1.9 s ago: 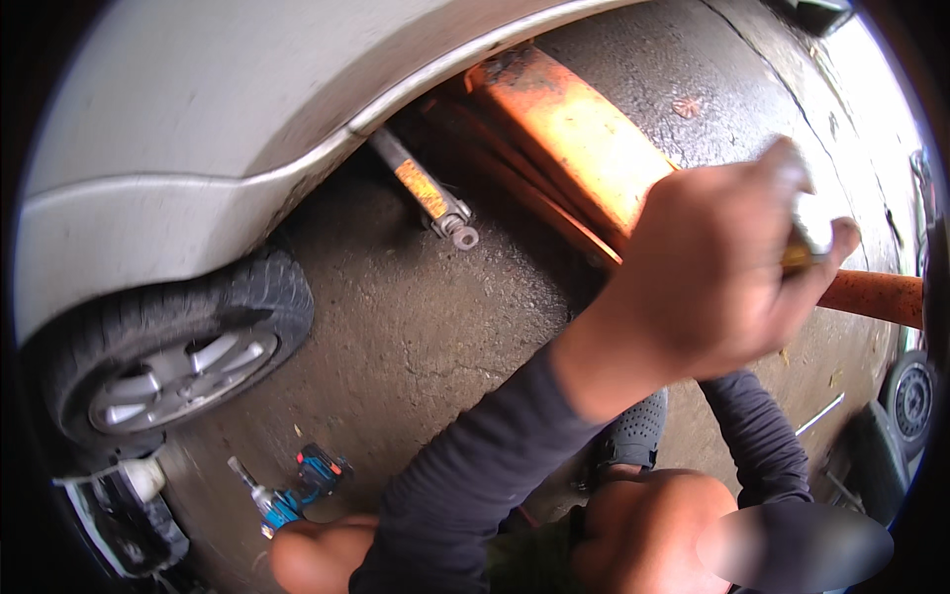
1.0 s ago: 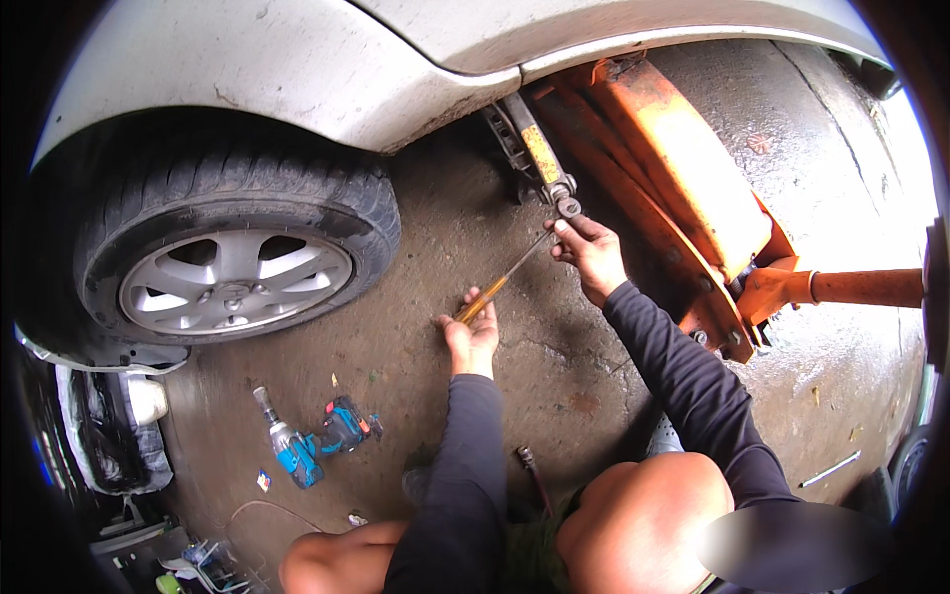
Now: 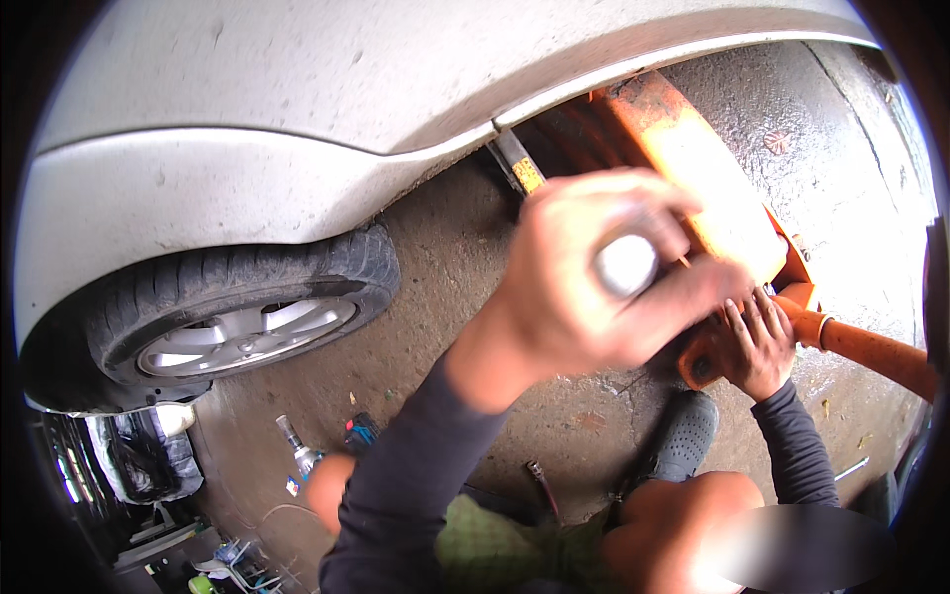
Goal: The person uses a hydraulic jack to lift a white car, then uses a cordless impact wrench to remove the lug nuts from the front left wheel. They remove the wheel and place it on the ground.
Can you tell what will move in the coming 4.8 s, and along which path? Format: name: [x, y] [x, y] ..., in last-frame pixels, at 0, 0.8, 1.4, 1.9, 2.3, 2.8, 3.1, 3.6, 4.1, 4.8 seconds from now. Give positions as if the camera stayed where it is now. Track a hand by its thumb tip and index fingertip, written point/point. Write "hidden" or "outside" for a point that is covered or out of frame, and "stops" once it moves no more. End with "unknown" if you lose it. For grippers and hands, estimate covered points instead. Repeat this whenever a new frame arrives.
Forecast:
yellow-handled screwdriver: [626, 264] [843, 252] [506, 304] [515, 299] [495, 312] [485, 205] [626, 208] [756, 199] [437, 246] hidden
scissor jack with yellow label: [524, 172] [524, 172] [534, 178] [536, 179] [523, 185] [596, 179] [547, 172] [494, 205] stops
left hand: [719, 280]/[691, 236] [829, 286]/[800, 287] [447, 340]/[467, 330] [455, 336]/[472, 329] [426, 362]/[442, 372] [561, 132]/[579, 178] [763, 128]/[739, 115] [855, 237]/[839, 234] [277, 295]/[314, 302] [334, 302]/[357, 303]
right hand: [725, 335]/[732, 297] [684, 361]/[664, 319] [548, 251]/[547, 245] [566, 265]/[565, 251] [719, 328]/[727, 290] [714, 335]/[726, 296] [713, 339]/[722, 301] [726, 324]/[736, 299] [519, 355]/[484, 320] [483, 321]/[475, 309]

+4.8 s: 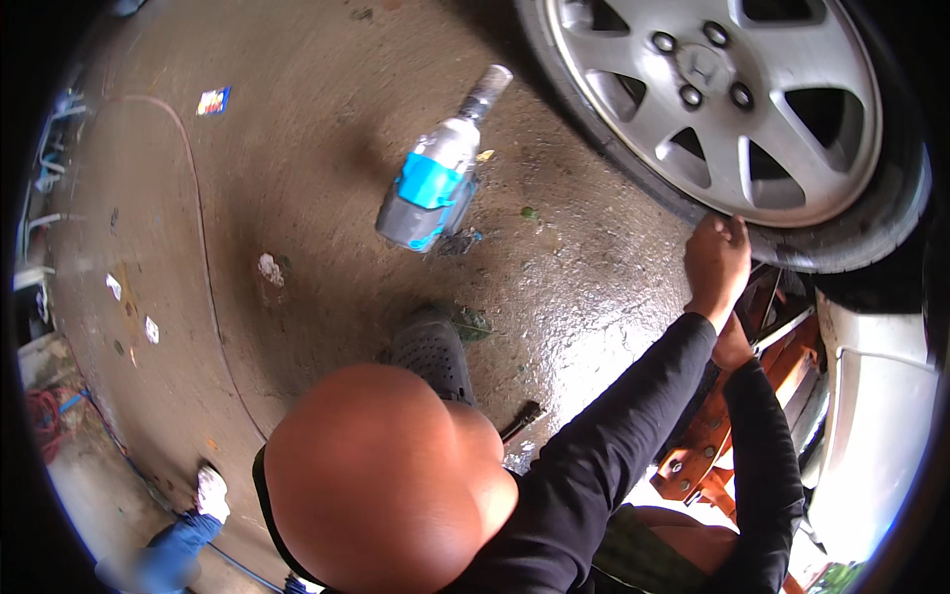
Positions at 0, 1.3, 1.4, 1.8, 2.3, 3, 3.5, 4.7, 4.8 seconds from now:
blue cordless impact wrench: [429, 183] [438, 177] [435, 179] [465, 183] [593, 269] [647, 200] [643, 163] [570, 209] [627, 190]
left hand: [742, 215]/[734, 233] [471, 188]/[436, 178] [468, 197]/[434, 178] [513, 171]/[487, 153] [639, 17]/outside [674, 152]/[627, 151] [694, 168]/[647, 126] [575, 125]/[574, 176] [648, 113]/[644, 151]
right hand: [695, 324]/[693, 308] [538, 282]/[533, 239] [483, 270]/[484, 212] [449, 201]/[448, 178] [566, 297]/[593, 244] [610, 225]/[656, 198] [568, 151]/[601, 146] [582, 257]/[598, 218] [597, 229]/[631, 193]

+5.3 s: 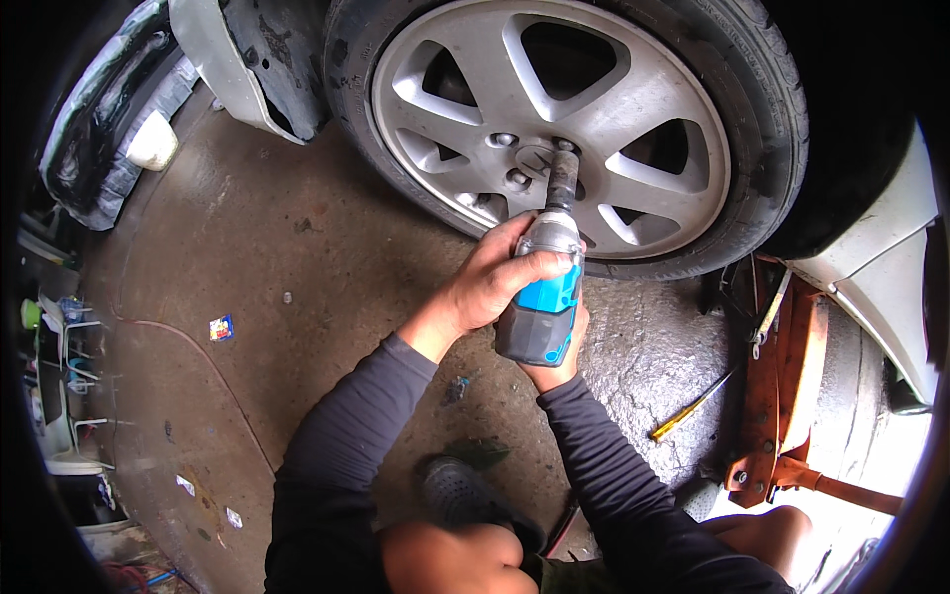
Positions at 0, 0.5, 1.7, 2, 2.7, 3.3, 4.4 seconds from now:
blue cordless impact wrench: [545, 287] [565, 271] [453, 356] [434, 370] [499, 270] [498, 256] [453, 334]
chrome lug nut: [518, 177] [518, 177] [518, 177] [518, 177] hidden hidden [384, 318]
left hand: [561, 261]/[576, 238] [593, 217]/[579, 227] [382, 265]/[449, 297] [349, 311]/[359, 320] [515, 305]/[506, 272] [503, 255]/[490, 241] [378, 281]/[381, 296]
right hand: [507, 300]/[546, 267] [486, 271]/[497, 248] [470, 377]/[468, 346] [466, 391]/[455, 368] [480, 295]/[509, 270] [454, 271]/[476, 259] [453, 376]/[453, 352]

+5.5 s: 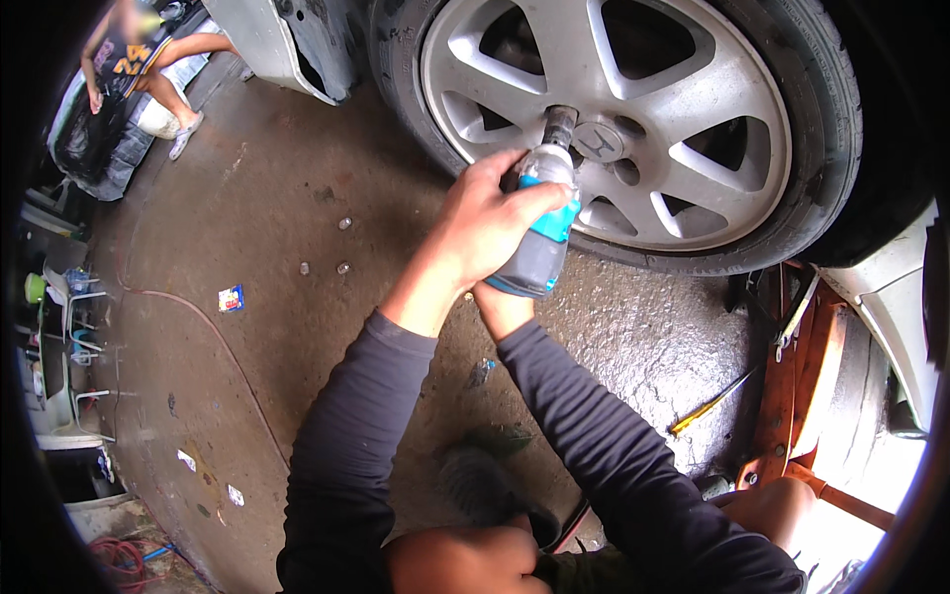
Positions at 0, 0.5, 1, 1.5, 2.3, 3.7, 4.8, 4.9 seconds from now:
blue cordless impact wrench: [539, 220] [525, 218] [550, 250] [540, 367] [760, 371] [784, 379] stops
car wheel with silver rim: [598, 141] [598, 141] [598, 141] [598, 141] [598, 141] [595, 137] [613, 160] [611, 165]
chrome lug nut: hidden hidden hidden [473, 306] hidden hidden [348, 307] [348, 307]
left hand: [561, 192]/[560, 178] [543, 169]/[558, 167] [497, 159]/[522, 172] [469, 287]/[460, 302] [442, 391]/[430, 387] outside/[525, 34] [704, 68]/[622, 123] [710, 84]/[627, 140]
right hand: [464, 233]/[496, 203] [472, 229]/[509, 203] [507, 255]/[509, 238] [556, 403]/[547, 379] [734, 371]/[736, 366] [712, 80]/[694, 105] [758, 186]/[719, 209] [761, 193]/[720, 213]

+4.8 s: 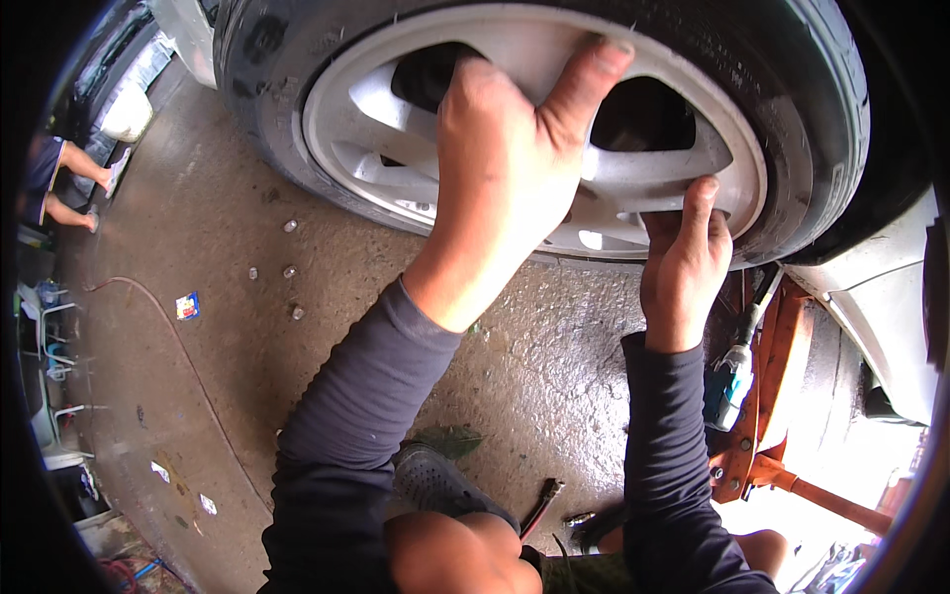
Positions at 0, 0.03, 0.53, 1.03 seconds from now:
car wheel with silver rim: [542, 156] [539, 162] [513, 120] [472, 139]
left hand: [627, 45]/[539, 115] [631, 61]/[542, 134] [378, 183]/[422, 228] [552, 405]/[657, 318]
right hand: [709, 180]/[665, 204] [712, 187]/[666, 209] [620, 274]/[617, 294] outside

